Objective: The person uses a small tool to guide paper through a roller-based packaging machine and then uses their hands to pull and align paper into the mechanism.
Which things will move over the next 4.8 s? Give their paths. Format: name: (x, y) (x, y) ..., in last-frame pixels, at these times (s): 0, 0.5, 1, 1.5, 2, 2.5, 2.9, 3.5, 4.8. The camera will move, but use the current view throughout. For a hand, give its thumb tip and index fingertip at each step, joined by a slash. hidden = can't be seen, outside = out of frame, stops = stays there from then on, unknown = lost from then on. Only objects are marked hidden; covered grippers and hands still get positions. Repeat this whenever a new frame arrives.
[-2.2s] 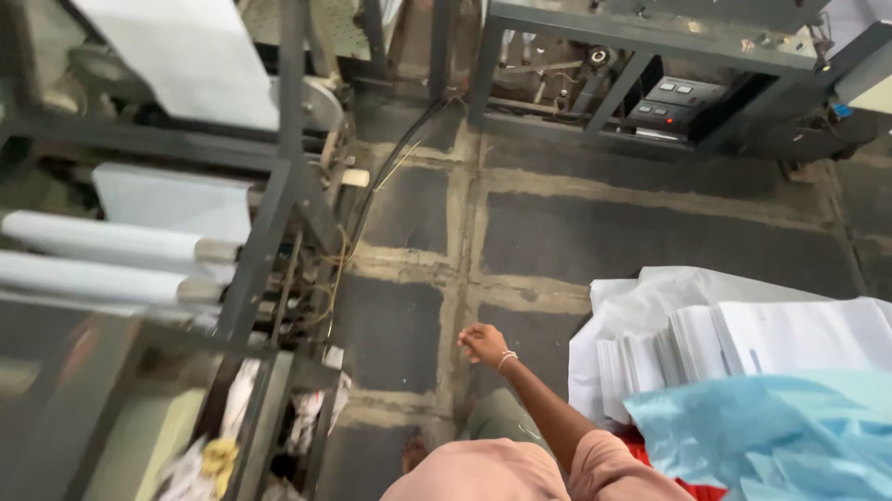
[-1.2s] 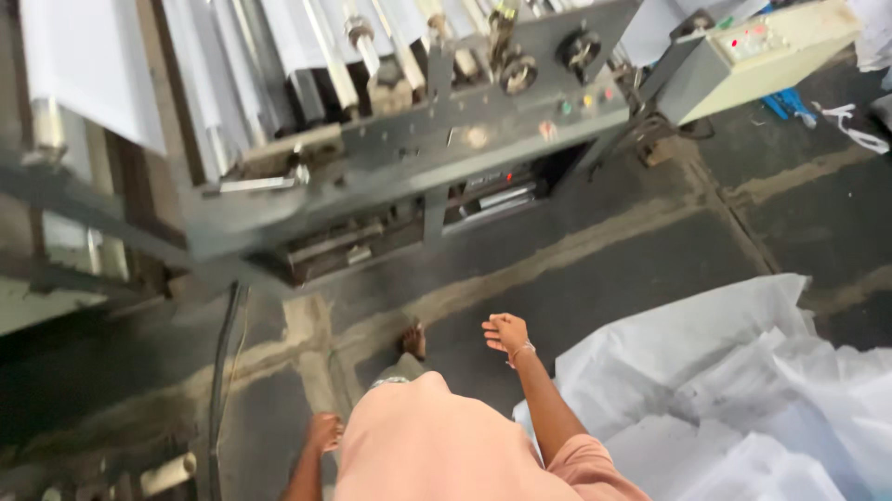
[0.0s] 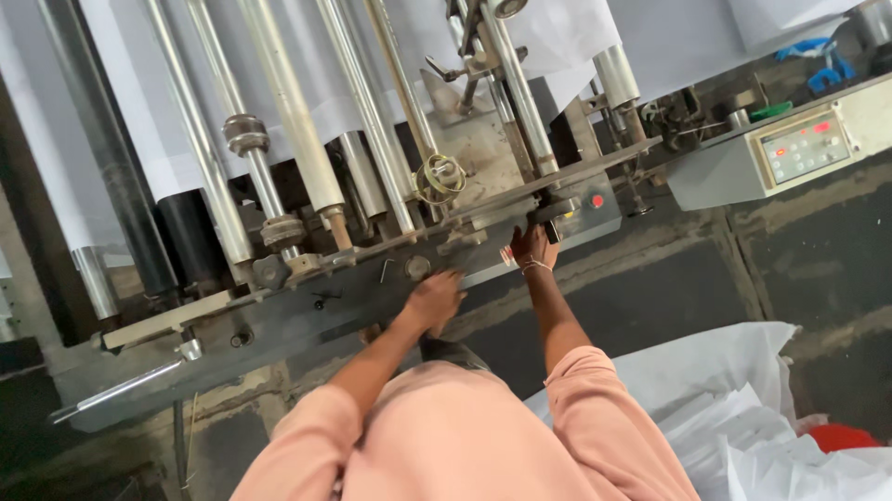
steel ruler: hidden hidden (464, 285) (410, 314) (199, 356) (137, 350) (156, 348) (189, 343) (171, 309)
small black pen-like tool: (326, 295) (326, 295) (326, 295) (326, 295) (330, 295) (355, 309) (351, 308) (350, 292) (335, 298)
left hand: (460, 295)/(460, 276) (462, 275)/(465, 258) (449, 294)/(454, 289) (382, 335)/(386, 330) (183, 372)/(175, 370) (128, 355)/(116, 356) (134, 352)/(130, 350) (159, 343)/(162, 341) (159, 328)/(156, 338)
right hand: (516, 228)/(531, 215) (556, 225)/(593, 196) (560, 215)/(587, 200) (436, 285)/(431, 297) (339, 300)/(334, 289) (354, 306)/(362, 300) (354, 305)/(350, 294) (348, 285)/(353, 280) (327, 295)/(333, 293)

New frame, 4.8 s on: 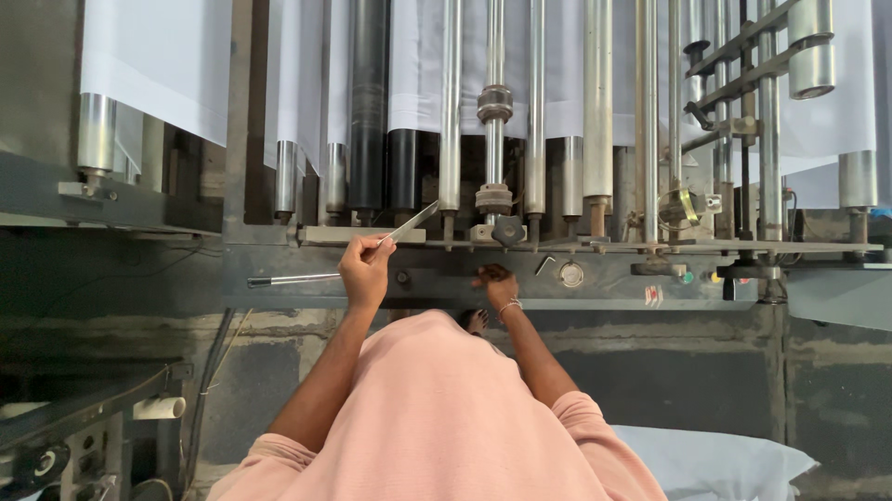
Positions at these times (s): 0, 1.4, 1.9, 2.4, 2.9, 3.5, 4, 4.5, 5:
steel ruler: (406, 227) (433, 234) (413, 204) (397, 201) (414, 124) (432, 92) stops
small black pen-like tool: (491, 273) hidden (616, 287) (519, 259) (526, 278) (504, 217) (478, 142) stops
left hand: (389, 239)/(382, 247) (423, 255)/(415, 263) (399, 225)/(392, 233) (381, 220)/(375, 228) (391, 131)/(388, 127) (426, 129)/(432, 121) stops
right hand: (479, 267)/(480, 267) (712, 270)/(740, 270) (614, 280)/(610, 278) (510, 259)/(506, 251) (514, 273)/(514, 273) (466, 260)/(458, 260) (468, 139)/(469, 140) stops

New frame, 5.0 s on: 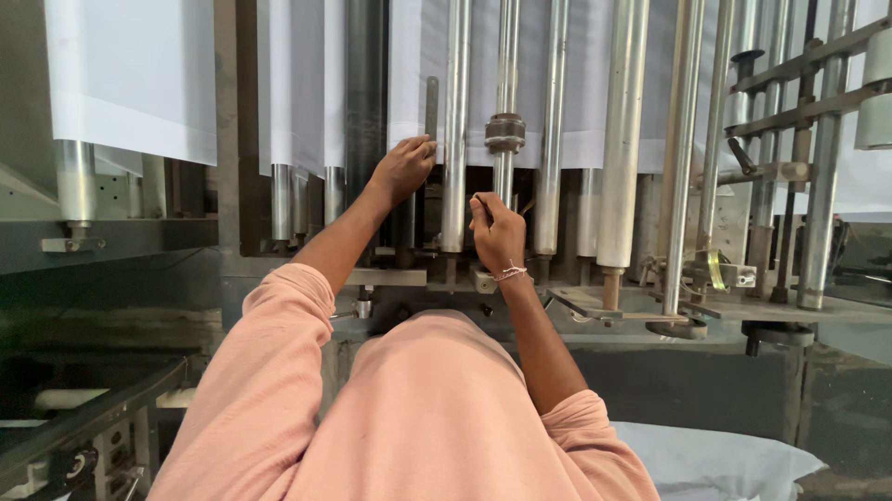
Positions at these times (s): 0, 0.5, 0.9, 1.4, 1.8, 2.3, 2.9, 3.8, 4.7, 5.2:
steel ruler: (431, 111) (431, 111) (431, 111) (431, 112) (431, 113) (428, 118) (464, 205) outside outside outside
small black pen-like tool: (485, 210) (487, 209) (487, 209) (487, 210) (490, 208) hidden hidden hidden outside outside
black handwheel with crank: (778, 333) (778, 333) (778, 333) (778, 333) (778, 333) (778, 333) (743, 311) (756, 314) (730, 310) (730, 310)
left hand: (425, 161)/(431, 154) (428, 164)/(432, 158) (427, 164)/(430, 160) (427, 163)/(430, 159) (427, 162)/(431, 157) (424, 167)/(429, 156) (440, 189)/(442, 190) (882, 430)/(891, 434) (716, 336)/(699, 308) (792, 326)/(771, 320)
right hand: (472, 199)/(475, 198) (476, 198)/(476, 199) (475, 198)/(476, 199) (475, 199)/(476, 198) (478, 198)/(479, 198) (538, 219)/(537, 210) (757, 335)/(741, 329) (778, 339)/(769, 336) outside outside

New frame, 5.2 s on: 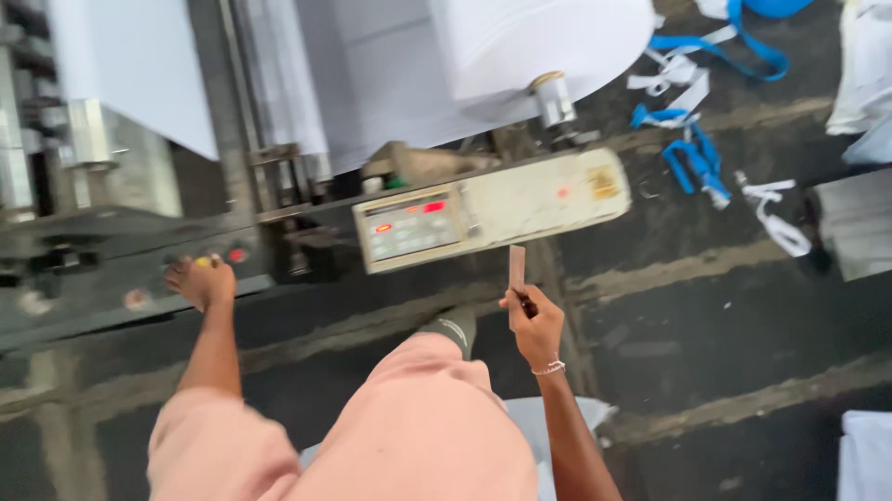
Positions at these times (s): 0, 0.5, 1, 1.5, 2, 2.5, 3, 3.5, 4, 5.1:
steel ruler: (516, 281) (658, 93) outside outside outside outside outside outside outside outside
small black pen-like tool: (527, 303) (686, 116) outside outside outside outside outside outside hidden outside
left hand: (225, 264)/(194, 264) (639, 83)/(632, 71) outside outside outside outside outside outside outside outside
right hand: (509, 291)/(507, 293) (671, 108)/(668, 102) outside outside outside outside outside outside outside outside

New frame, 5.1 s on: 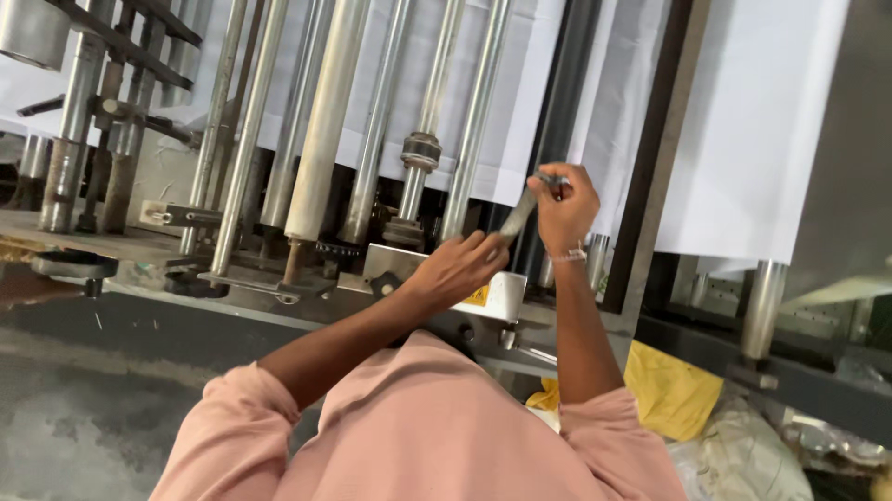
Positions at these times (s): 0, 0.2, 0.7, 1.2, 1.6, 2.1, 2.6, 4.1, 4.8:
steel ruler: (520, 213) (506, 157) (492, 154) (489, 151) (494, 158) (437, 193) (212, 261) (212, 264) (245, 288)
small black pen-like tool: (552, 182) (528, 132) (509, 126) (506, 124) (496, 138) (480, 162) (241, 207) (248, 229) (313, 254)
left hand: (486, 273)/(501, 254) (491, 213)/(498, 195) (475, 204)/(478, 190) (475, 202)/(477, 191) (476, 203)/(479, 184) (408, 261)/(415, 237) (91, 299)/(65, 298) (52, 283)/(30, 279) (198, 344)/(188, 333)
right hand: (533, 177)/(544, 168) (516, 128)/(522, 123) (506, 126)/(501, 126) (504, 125)/(499, 127) (500, 128)/(501, 125) (454, 146)/(470, 143) (221, 207)/(238, 205) (227, 219)/(241, 221) (296, 239)/(312, 246)

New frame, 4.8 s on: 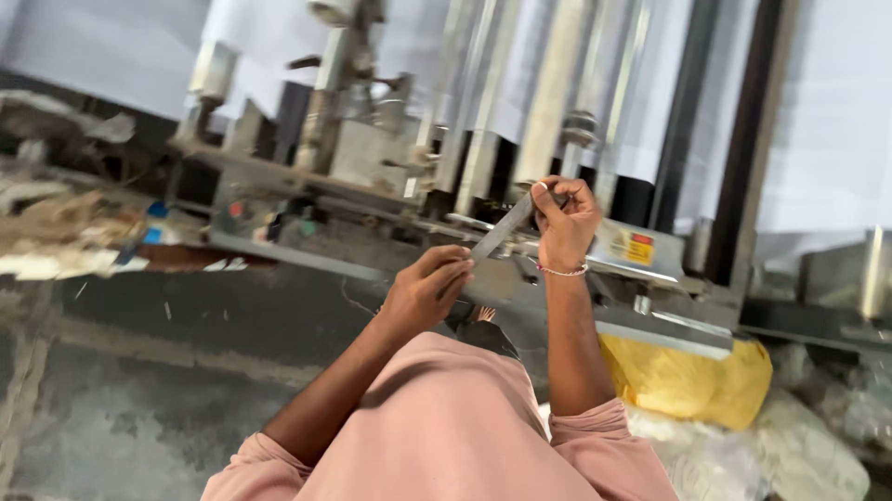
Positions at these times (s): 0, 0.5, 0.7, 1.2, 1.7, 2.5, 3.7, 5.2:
steel ruler: (505, 227) (694, 211) (703, 181) (641, 129) (628, 135) (627, 134) (627, 134) (479, 217)
small black pen-like tool: (557, 199) (739, 195) (740, 161) (661, 103) (649, 111) (649, 110) (649, 111) (533, 173)
left hand: (468, 275)/(468, 262) (641, 261)/(663, 248) (669, 233)/(683, 222) (621, 178)/(627, 160) (604, 185)/(614, 165) (607, 185)/(614, 168) (604, 185)/(613, 168) (294, 248)/(255, 224)
right hand: (542, 186)/(557, 192) (715, 182)/(728, 187) (717, 149)/(728, 151) (658, 106)/(656, 105) (648, 113)/(647, 115) (646, 113)/(646, 114) (646, 111)/(645, 115) (508, 170)/(526, 169)

